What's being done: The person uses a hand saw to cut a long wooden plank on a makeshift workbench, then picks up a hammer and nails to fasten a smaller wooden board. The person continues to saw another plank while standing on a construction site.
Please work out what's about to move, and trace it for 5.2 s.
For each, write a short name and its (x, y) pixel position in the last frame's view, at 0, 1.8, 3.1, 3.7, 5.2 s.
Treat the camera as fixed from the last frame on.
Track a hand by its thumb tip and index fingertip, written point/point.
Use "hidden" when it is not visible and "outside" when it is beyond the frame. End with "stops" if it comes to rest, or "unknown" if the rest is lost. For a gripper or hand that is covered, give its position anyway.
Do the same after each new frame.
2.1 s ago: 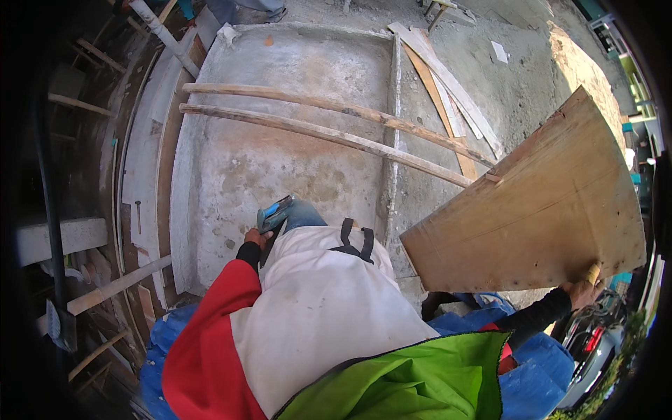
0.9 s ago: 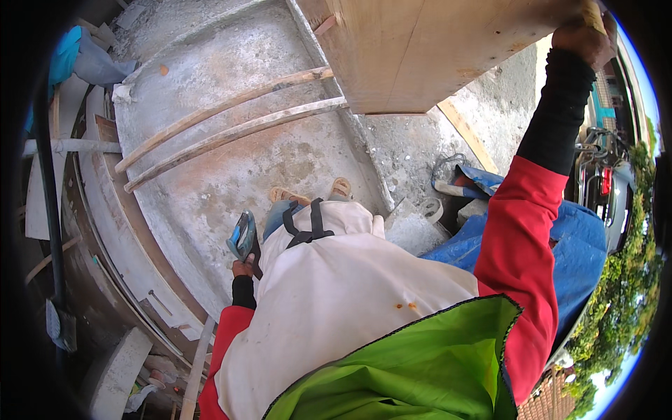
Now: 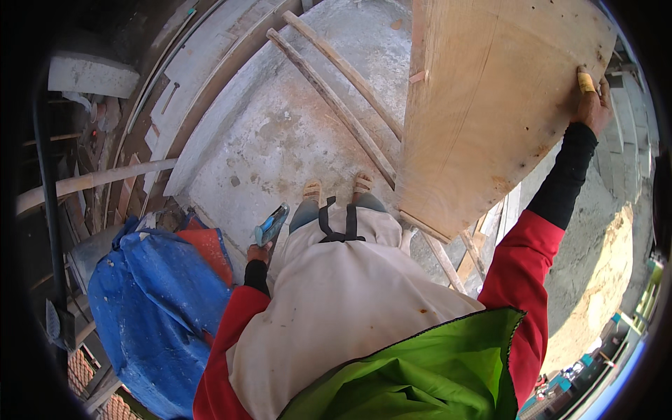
plywood board: (488, 110) (322, 154) (307, 117) (327, 130) (367, 129)
hand saw with blue handle: (268, 231) (234, 192) (267, 280) (272, 260) (250, 218)
small wooden block: (424, 227) (387, 226) hidden (391, 228) (431, 192)
left hand: (272, 242)/(263, 244) (234, 206)/(226, 205) (270, 275)/(265, 274) (270, 264)/(265, 257) (261, 218)/(258, 210)
right hand: (583, 68)/(592, 67) (375, 269)/(375, 268) (343, 169)/(343, 158) (367, 145)/(363, 135) (415, 194)/(434, 203)

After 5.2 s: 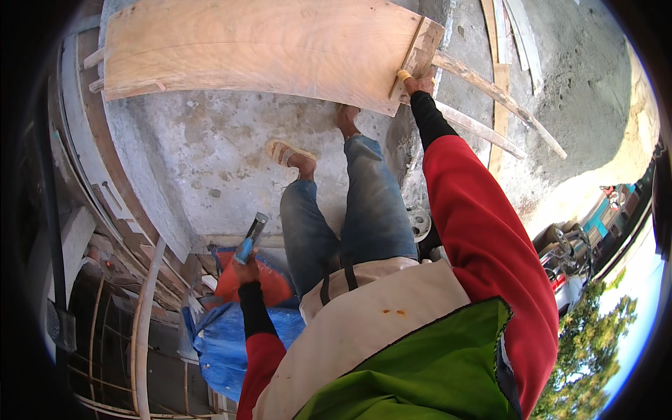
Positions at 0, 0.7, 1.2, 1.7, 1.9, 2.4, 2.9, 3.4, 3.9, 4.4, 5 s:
plywood board: (268, 50) (282, 53) (283, 65) (296, 68) (278, 60) (285, 68) (283, 63) (280, 68) (236, 28) stops
hand saw with blue handle: (249, 243) (261, 155) (268, 61) (258, 57) stops
left hand: (254, 249)/(244, 243) (268, 170)/(253, 172) (265, 61)/(255, 58) (291, 38)/(285, 17) (351, 42)/(358, 4) (383, 40)/outside (388, 44)/outside (387, 45)/(382, 2) (390, 45)/(388, 2) (308, 134)/(293, 115) (251, 233)/(244, 228)
right hand: (398, 73)/(430, 67) (398, 70)/(430, 64) (392, 71)/(435, 63) (414, 62)/(439, 60) (432, 36)/(457, 32) (416, 21)/(418, 18) (428, 23)/(426, 12) (421, 60)/(424, 61) (427, 71)/(440, 67) (421, 147)/(427, 137) (312, 128)/(313, 115)

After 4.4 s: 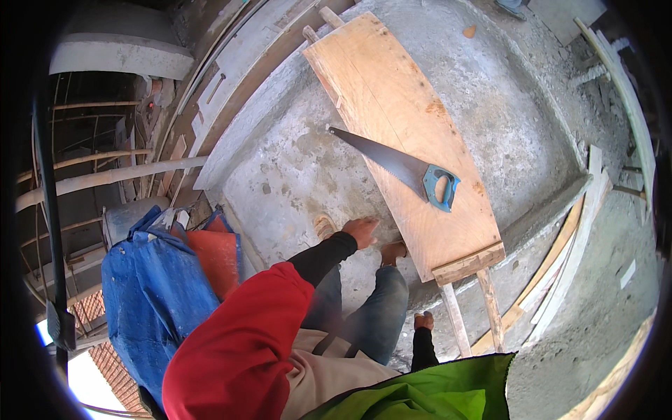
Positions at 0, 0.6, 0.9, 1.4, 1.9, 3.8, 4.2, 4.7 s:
hammer with wooden handle: (215, 87) (215, 87) (215, 87) (215, 87) (215, 87) (222, 92) (217, 82) (195, 85)
left hand: (372, 240)/(377, 220) (266, 243)/(264, 234) (249, 222)/(247, 218) (220, 199)/(221, 201) (208, 127)/(204, 126) (214, 123)/(212, 125) stops
right hand: (416, 315)/(425, 313) (376, 238)/(384, 232) (343, 191)/(349, 186) (268, 80)/(273, 76) (213, 100)/(211, 97) (225, 88)/(221, 86) (221, 81)/(219, 79) (204, 83)/(202, 83)

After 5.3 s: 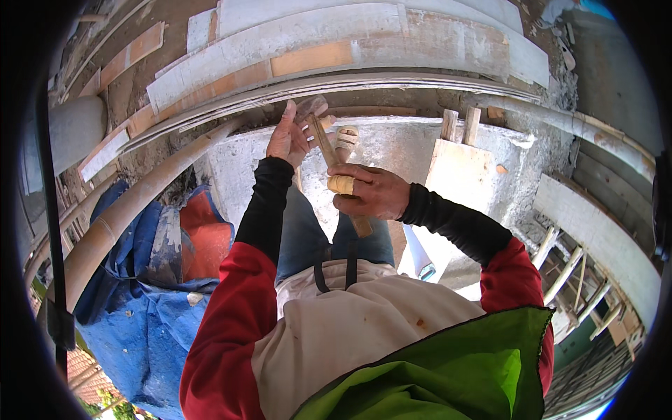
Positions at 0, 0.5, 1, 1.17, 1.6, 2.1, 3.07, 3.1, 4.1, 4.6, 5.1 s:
hand saw with blue handle: (419, 255) (419, 255) (419, 255) (419, 255) (416, 252) (408, 252) (331, 159) (333, 171) stops
hammer with wooden handle: (332, 160) (326, 236) (377, 278) (380, 287) (384, 307) (388, 306) (376, 285) (379, 284) (489, 314) (455, 291) (406, 326)
left hand: (288, 105)/(315, 101) (312, 180)/(312, 171) (394, 241)/(388, 232) (394, 241)/(394, 227) (413, 254)/(425, 247) (418, 255)/(423, 253) (363, 187)/(366, 177) (369, 193)/(374, 181) (422, 252)/(442, 234) stops
right hand: (351, 204)/(340, 199) (342, 259)/(347, 245) (365, 303)/(373, 297) (366, 306)/(366, 302) (376, 317)/(373, 316) (376, 318)/(376, 316) (375, 299)/(372, 297) (377, 299)/(373, 297) (460, 313)/(464, 310) (451, 308)/(452, 307) (417, 336)/(417, 333)

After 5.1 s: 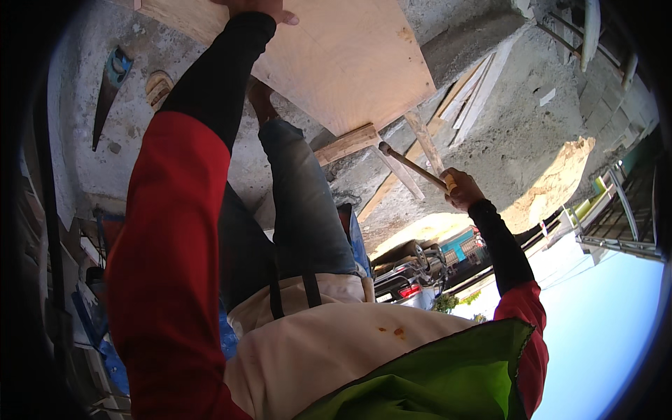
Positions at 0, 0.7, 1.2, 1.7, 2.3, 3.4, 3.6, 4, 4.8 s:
hammer with wooden handle: (415, 168) outside outside outside outside (367, 93) (356, 128) (378, 152) (430, 93)
left hand: (291, 16)/outside (291, 16)/outside outside unknown
right hand: (444, 186)/(442, 177) (388, 100)/(390, 89) (375, 9)/(372, 2) outside outside (356, 137)/(392, 92) (352, 175)/(366, 156) (386, 177)/(391, 173) (410, 149)/(415, 136)

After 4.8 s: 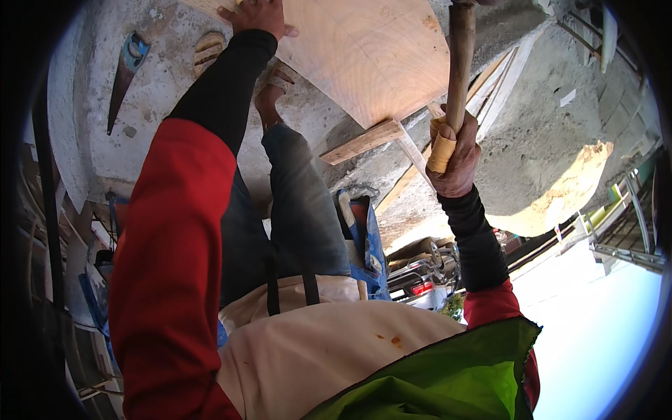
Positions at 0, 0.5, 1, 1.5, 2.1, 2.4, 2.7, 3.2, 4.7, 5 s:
hammer with wooden handle: (459, 73) (403, 168) (394, 146) (373, 141) (338, 117) (216, 104) (121, 135) hidden hidden hidden
left hand: (291, 32)/outside (292, 35)/outside (287, 23)/outside (272, 23)/outside (199, 145)/(186, 144) (218, 116)/(228, 104) (129, 112)/(140, 105) unknown
right hand: (436, 134)/(442, 121) (414, 190)/(418, 189) (385, 168)/(387, 169) (353, 167)/(363, 166) (338, 148)/(350, 136) (251, 136)/(259, 115) (156, 158)/(154, 144) (231, 158)/(232, 148) (323, 189)/(323, 184) (325, 173)/(322, 170)

